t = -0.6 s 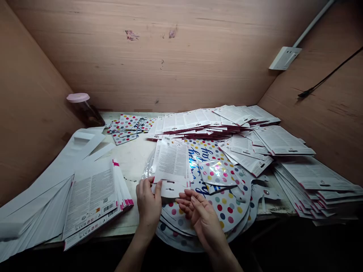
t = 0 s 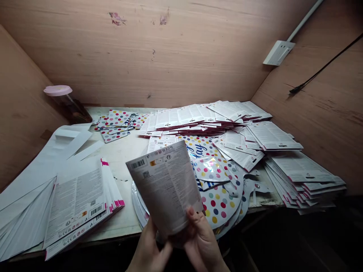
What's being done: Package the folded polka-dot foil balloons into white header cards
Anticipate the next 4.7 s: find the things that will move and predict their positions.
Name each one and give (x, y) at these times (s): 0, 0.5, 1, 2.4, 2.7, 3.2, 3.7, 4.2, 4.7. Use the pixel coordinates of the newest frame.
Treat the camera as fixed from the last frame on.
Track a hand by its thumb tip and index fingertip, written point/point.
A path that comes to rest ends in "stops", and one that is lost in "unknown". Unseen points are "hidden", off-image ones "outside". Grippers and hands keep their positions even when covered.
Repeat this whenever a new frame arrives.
white header card: (166, 189) (156, 188) (142, 187) (184, 211) (179, 189) (184, 192) (185, 191) (186, 194) (181, 186)
folded polka-dot balloon: (212, 168) (212, 168) (208, 176) hidden hidden hidden hidden hidden hidden
right hand: (190, 206)/(182, 202) (190, 200)/(192, 196) (213, 193)/(205, 172) (183, 229)/(173, 205) (207, 220)/(198, 215) (200, 203)/(198, 207) (197, 203)/(198, 205) (205, 230)/(205, 234) (198, 211)/(194, 211)

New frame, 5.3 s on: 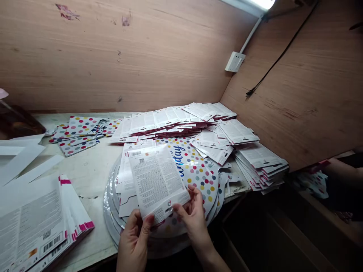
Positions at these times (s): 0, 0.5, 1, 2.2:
white header card: (158, 181) (245, 131) (250, 132) (250, 132)
white header card: (129, 172) (140, 174) (141, 184) (157, 185)
left hand: (154, 217)/(154, 221) (136, 181)/(115, 177) (123, 184)/(116, 181) (151, 186)/(142, 186)
right hand: (174, 204)/(183, 191) (257, 128)/(260, 132) (169, 195)/(164, 195) (176, 211)/(173, 203)

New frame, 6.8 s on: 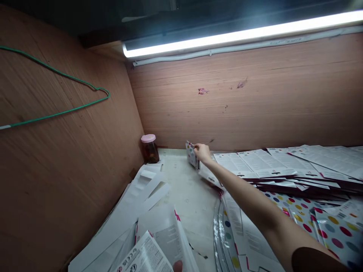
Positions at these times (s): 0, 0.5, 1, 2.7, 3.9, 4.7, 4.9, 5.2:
bunch of folded polka-dot balloons: (193, 155) (345, 246) (343, 257) outside stops
right hand: (191, 151)/(193, 148) (352, 242)/(329, 217) outside/(337, 229) unknown

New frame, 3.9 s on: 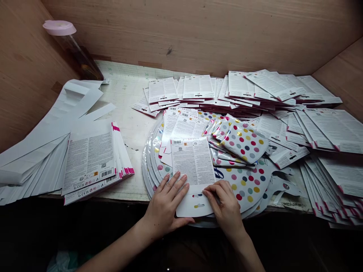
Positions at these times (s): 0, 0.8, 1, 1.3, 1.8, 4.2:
white header card: (193, 174) (195, 176) (193, 172) (188, 163) (188, 164) (359, 131)
white header card: (186, 128) (186, 128) (186, 128) (186, 128) (186, 128) (134, 171)
left hand: (191, 221)/(193, 184) (191, 222)/(191, 185) (186, 213)/(192, 196) (179, 192)/(182, 191) (177, 186)/(163, 178) (115, 194)/(159, 146)
right hand: (209, 189)/(206, 192) (223, 230)/(231, 239) (213, 222)/(212, 212) (202, 193)/(199, 196) (208, 182)/(210, 182) (234, 165)/(235, 152)

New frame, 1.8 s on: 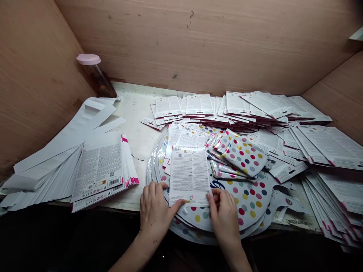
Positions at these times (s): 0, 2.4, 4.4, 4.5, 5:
white header card: (189, 176) (349, 148) stops
white header card: (190, 138) (147, 183) (182, 185) (193, 183) (195, 185)
left hand: (180, 197)/(166, 188) (129, 198)/(165, 157) (172, 179)/(188, 168) (179, 176)/(180, 162) (194, 232)/(195, 197)
right hand: (210, 194)/(212, 195) (233, 176)/(235, 164) (192, 242)/(180, 219) (208, 239)/(195, 223) (213, 202)/(207, 199)

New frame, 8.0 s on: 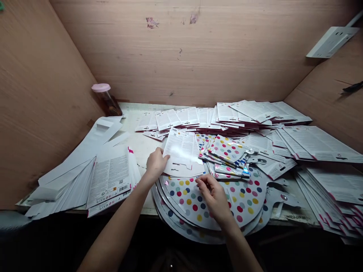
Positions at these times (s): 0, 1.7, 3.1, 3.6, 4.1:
white header card: (183, 153) (155, 183) (160, 177) (181, 192) (194, 194)
folded polka-dot balloon: (227, 149) (224, 153) (209, 201) hidden hidden
left hand: (172, 156)/(166, 154) (158, 176)/(171, 161) (141, 174)/(171, 158) (160, 183)/(194, 172) (185, 188)/(179, 168)
right hand: (197, 179)/(195, 182) (221, 153)/(217, 142) (204, 213)/(191, 194) (197, 218)/(186, 199) (211, 206)/(206, 203)

